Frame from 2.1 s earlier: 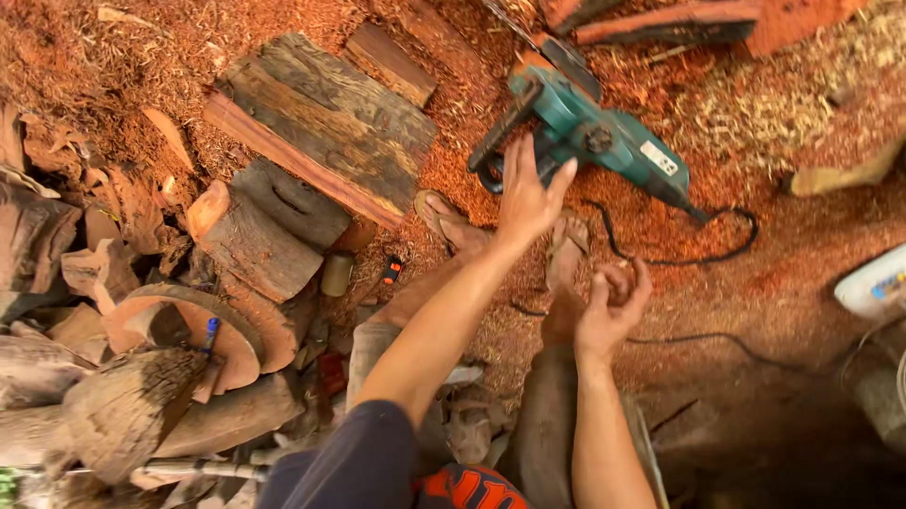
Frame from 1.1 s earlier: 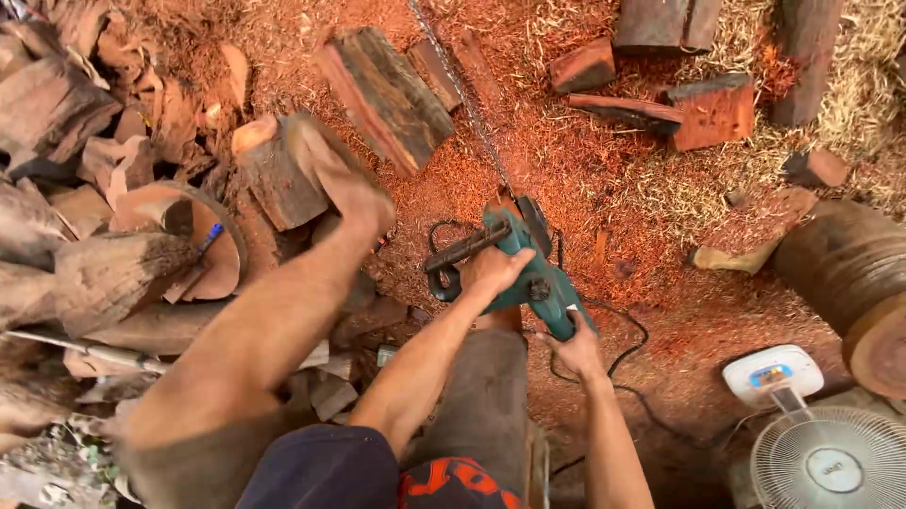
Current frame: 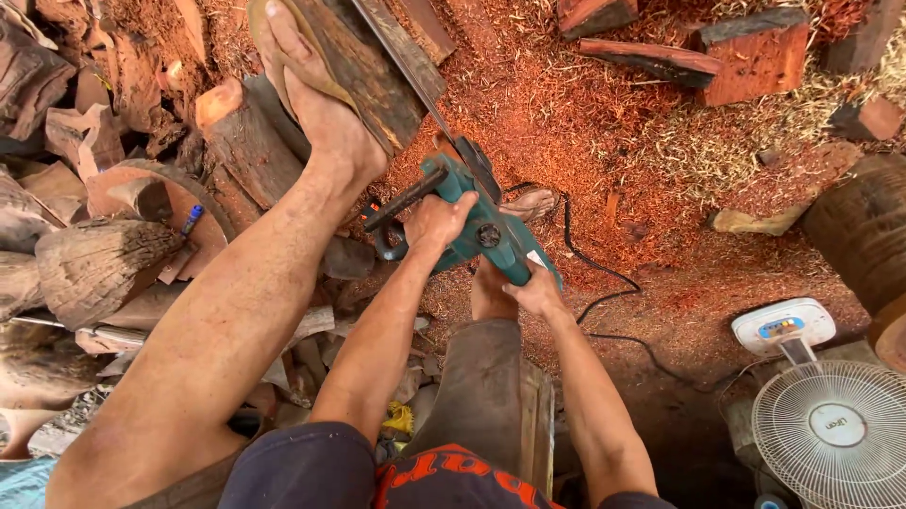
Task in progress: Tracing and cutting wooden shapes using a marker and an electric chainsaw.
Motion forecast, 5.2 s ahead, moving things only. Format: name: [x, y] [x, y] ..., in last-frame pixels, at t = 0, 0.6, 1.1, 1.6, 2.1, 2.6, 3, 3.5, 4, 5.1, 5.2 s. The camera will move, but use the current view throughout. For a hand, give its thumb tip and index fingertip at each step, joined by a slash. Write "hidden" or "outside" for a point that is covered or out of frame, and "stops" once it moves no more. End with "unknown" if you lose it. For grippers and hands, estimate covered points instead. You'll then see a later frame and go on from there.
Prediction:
teal electric chainsaw: [477, 215] [467, 197] [468, 197] [468, 198] [469, 198] [469, 199] [466, 199] [465, 198] [467, 199] [461, 205] [461, 206]
left hand: [474, 198]/[446, 213] [464, 178]/[438, 189] [464, 176]/[440, 189] [465, 175]/[444, 194] [464, 174]/[444, 193] [463, 174]/[442, 196] [460, 173]/[440, 191] [460, 171]/[434, 189] [460, 173]/[437, 190] [453, 180]/[434, 201] [454, 181]/[436, 202]
right hand: [505, 288]/[517, 260] [501, 264]/[505, 238] [503, 265]/[508, 240] [506, 265]/[508, 245] [507, 266]/[510, 245] [509, 266]/[509, 252] [508, 270]/[511, 255] [509, 271]/[514, 260] [512, 274]/[516, 260] [508, 273]/[511, 257] [506, 272]/[510, 257]

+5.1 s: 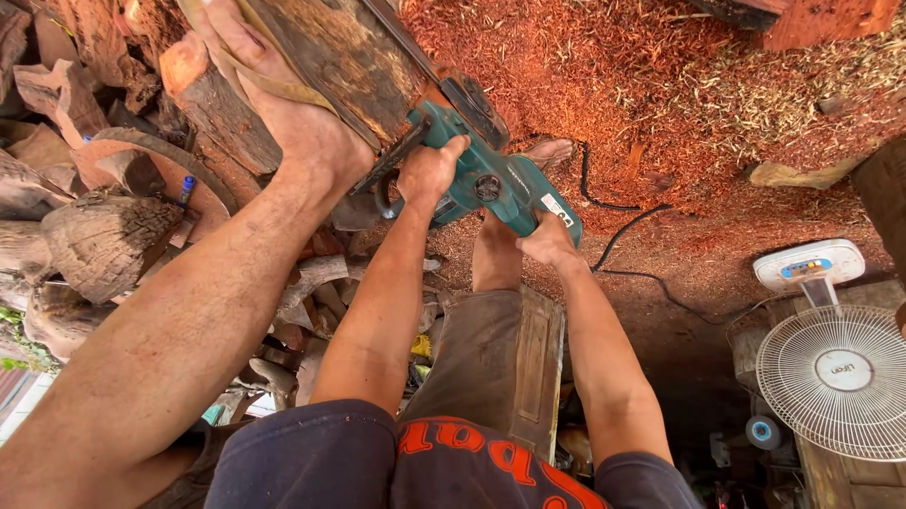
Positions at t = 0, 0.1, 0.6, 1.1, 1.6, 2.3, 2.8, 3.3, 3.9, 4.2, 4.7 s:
teal electric chainsaw: [474, 167] [474, 167] [476, 166] [474, 165] [480, 161] [477, 162] [482, 161] [488, 157] stops
right hand: [522, 245]/[528, 223] [520, 242]/[525, 222] [521, 244]/[527, 221] [519, 245]/[529, 215] [518, 232]/[525, 205] [515, 240]/[524, 216] [516, 238]/[527, 217] [526, 226]/[529, 200] [524, 232]/[530, 206] [526, 237]/[529, 208] [529, 226]/[528, 197]

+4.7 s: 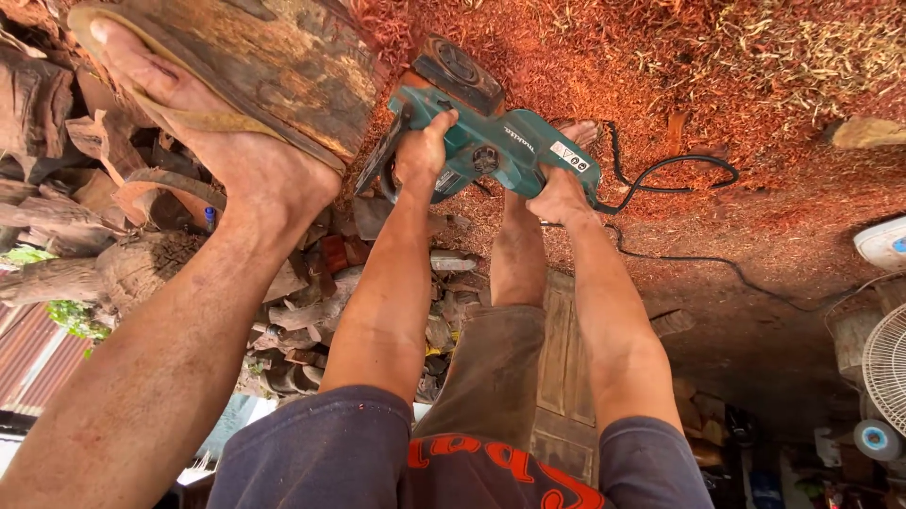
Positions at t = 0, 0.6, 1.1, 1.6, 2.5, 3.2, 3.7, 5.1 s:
teal electric chainsaw: [478, 137] [495, 135] [501, 135] [662, 116] [646, 23] stops
large reddish wood slab with bark: [269, 64] [269, 64] [269, 64] [269, 64] outside outside [240, 19] [63, 259]
left hand: [453, 113]/[436, 137] [470, 102]/[441, 120] [467, 95]/[436, 119] [327, 42]/[245, 61] [299, 35]/[285, 26] [371, 103]/[380, 73] [259, 110]/[267, 93] [231, 198]/[120, 144]
right hand: [535, 205]/[533, 175] [524, 184]/[541, 155] [534, 192]/[537, 167] [637, 178]/[670, 152] [668, 215]/[694, 199] outside outside [252, 154]/[265, 2]

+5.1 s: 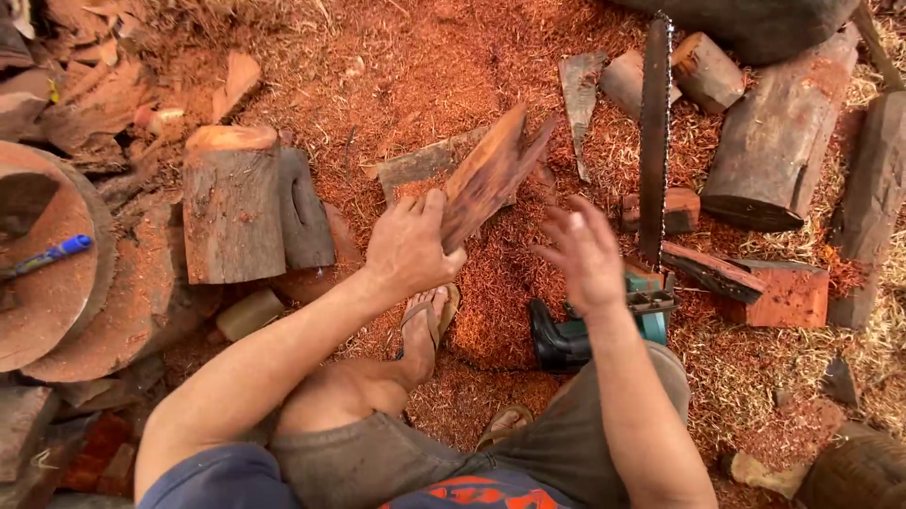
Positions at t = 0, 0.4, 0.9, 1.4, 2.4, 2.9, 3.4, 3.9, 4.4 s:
large reddish wood slab with bark: [488, 177] [503, 203] [468, 226] [450, 190] [453, 201] [454, 210] [466, 193] [472, 191] [456, 195]
left hand: [453, 246]/[441, 184] [498, 318]/[481, 247] [423, 218]/[437, 235] [402, 200]/[413, 212] [366, 185]/[379, 185] [371, 185]/[381, 192] [374, 185]/[377, 178] [360, 187]/[376, 190] [368, 197]/[379, 204]
right hand: [572, 218]/[573, 196] [497, 254]/[517, 231] [437, 297]/[490, 250] [432, 280]/[477, 223] [540, 167]/[526, 158] [545, 171]/[532, 170] [549, 167]/[530, 157] [559, 171]/[535, 150] [530, 155]/[520, 152]

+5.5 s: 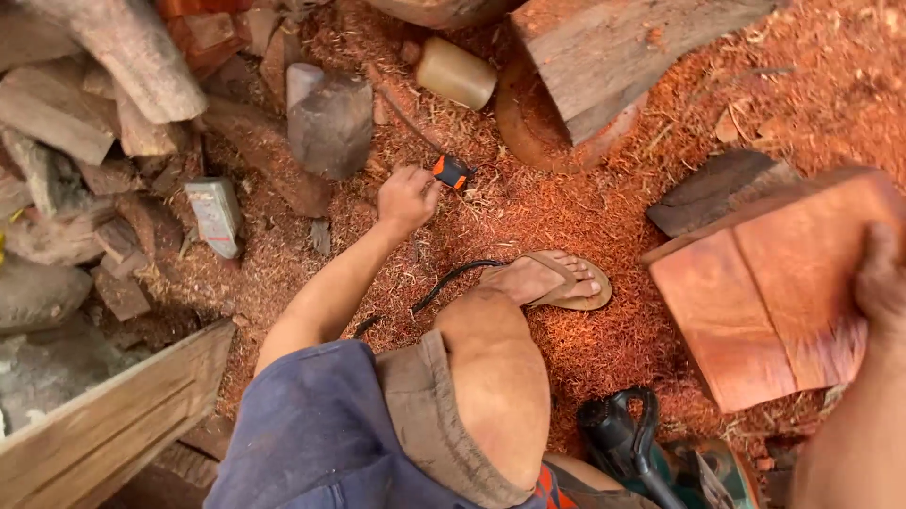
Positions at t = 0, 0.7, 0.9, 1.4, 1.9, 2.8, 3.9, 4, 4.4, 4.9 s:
large reddish wood slab with bark: [776, 290] [773, 334] [796, 303] outside outside stops
round wooden disc template with center hole: [552, 130] [578, 170] [571, 152] [542, 253] outside [897, 498] [864, 427] [895, 425] [873, 425] [888, 453]
left hand: [437, 182]/[431, 178] [556, 149]/[546, 151] [546, 125]/[530, 146] [497, 272]/[485, 250] outside [857, 434]/[896, 367] [825, 305]/[821, 292] [841, 318]/[847, 304] [833, 340]/[853, 316] [844, 361]/[859, 332]
right hand: [874, 247]/[890, 236] outside/[905, 305] outside outside outside outside outside/[818, 508] [832, 508]/[824, 493] [813, 500]/[803, 487] outside

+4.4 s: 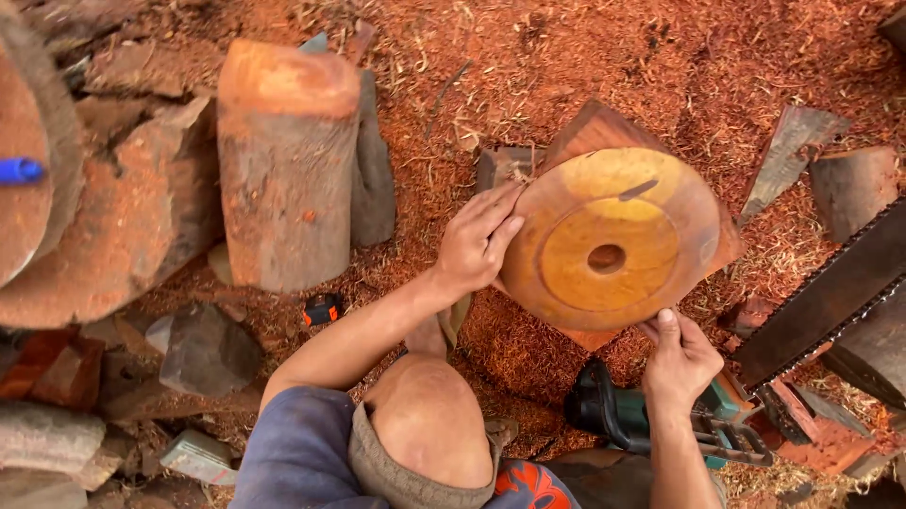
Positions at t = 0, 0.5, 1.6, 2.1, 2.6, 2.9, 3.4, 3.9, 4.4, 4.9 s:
large reddish wood slab with bark: [602, 134] [602, 134] [598, 235] [595, 190] [551, 180] [562, 139] [538, 263] [563, 183] [547, 236] [581, 264]
round wooden disc template with center hole: [609, 239] [645, 244] [612, 203] [612, 203] [599, 221] [596, 220] [641, 226] stops
blue marker pen: [17, 171] [17, 171] [17, 171] [17, 171] [17, 171] [17, 171] [17, 171] [126, 196] [646, 335] [568, 349]
left hand: [518, 220]/[519, 188] [544, 222]/[540, 189] [535, 271]/[535, 265] [509, 268]/[519, 256] [474, 253]/[518, 284] [507, 284]/[507, 275] [535, 307]/[533, 299] [522, 332]/[527, 292] [564, 286]/[567, 276] [554, 282]/[553, 254]
right hand: [669, 310]/[663, 302] [704, 320]/[702, 307] [630, 301]/[647, 276] [693, 274]/[718, 253] [666, 181]/[697, 140] [650, 173]/[675, 134] [406, 136]/[406, 90] [167, 200]/[171, 180] [615, 353]/[612, 338] [567, 348]/[568, 342]

